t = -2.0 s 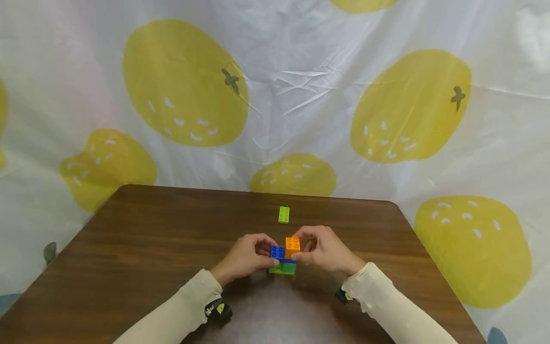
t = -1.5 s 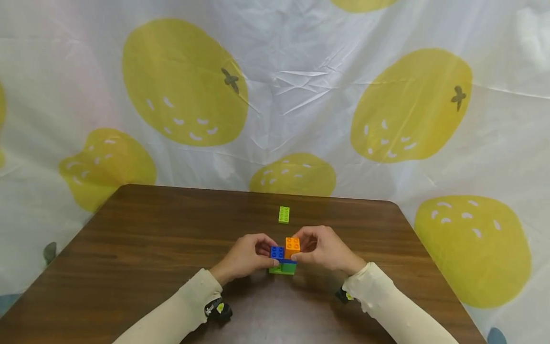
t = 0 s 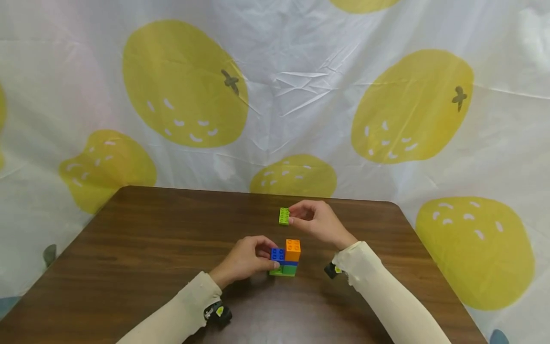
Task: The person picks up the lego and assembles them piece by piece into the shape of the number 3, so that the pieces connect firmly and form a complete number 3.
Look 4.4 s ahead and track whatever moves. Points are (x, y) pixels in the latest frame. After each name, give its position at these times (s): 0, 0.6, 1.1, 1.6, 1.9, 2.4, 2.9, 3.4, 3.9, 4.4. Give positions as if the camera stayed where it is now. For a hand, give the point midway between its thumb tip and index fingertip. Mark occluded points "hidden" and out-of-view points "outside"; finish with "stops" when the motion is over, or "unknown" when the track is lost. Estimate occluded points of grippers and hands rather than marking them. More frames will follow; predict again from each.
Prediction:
right hand: (291, 214) (287, 206) (288, 202) (287, 205) (286, 207) (285, 213) (287, 211) (284, 213) (284, 214) (288, 207)

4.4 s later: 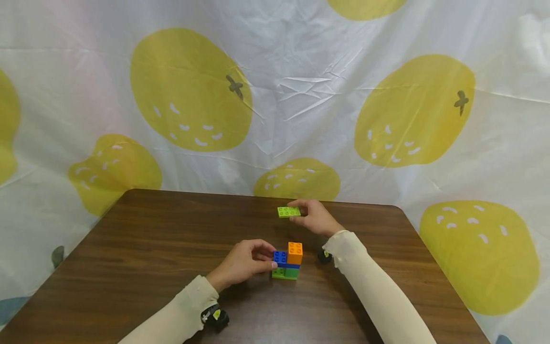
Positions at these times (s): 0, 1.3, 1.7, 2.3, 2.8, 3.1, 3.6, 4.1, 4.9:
lime green flat lego plate: (289, 212) (291, 223) (292, 231) (292, 241) (291, 245) stops
right hand: (291, 210) (294, 221) (295, 230) (294, 240) stops

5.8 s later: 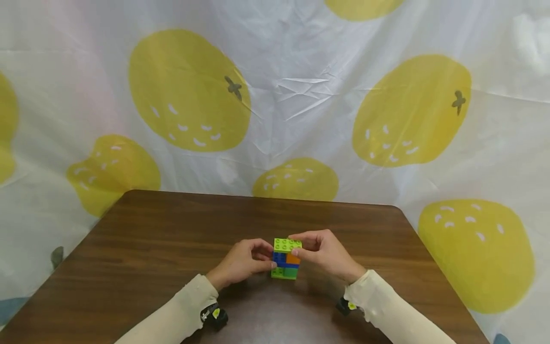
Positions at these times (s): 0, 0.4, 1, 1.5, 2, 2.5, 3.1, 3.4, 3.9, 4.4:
lime green flat lego plate: (288, 246) (287, 245) (288, 246) (288, 245) (287, 239) (287, 234) (286, 236) (287, 236) (287, 240) (286, 244)
right hand: (292, 240) (293, 245) (297, 250) (299, 251) (298, 247) (300, 241) (299, 245) (299, 246) (297, 251) (296, 253)

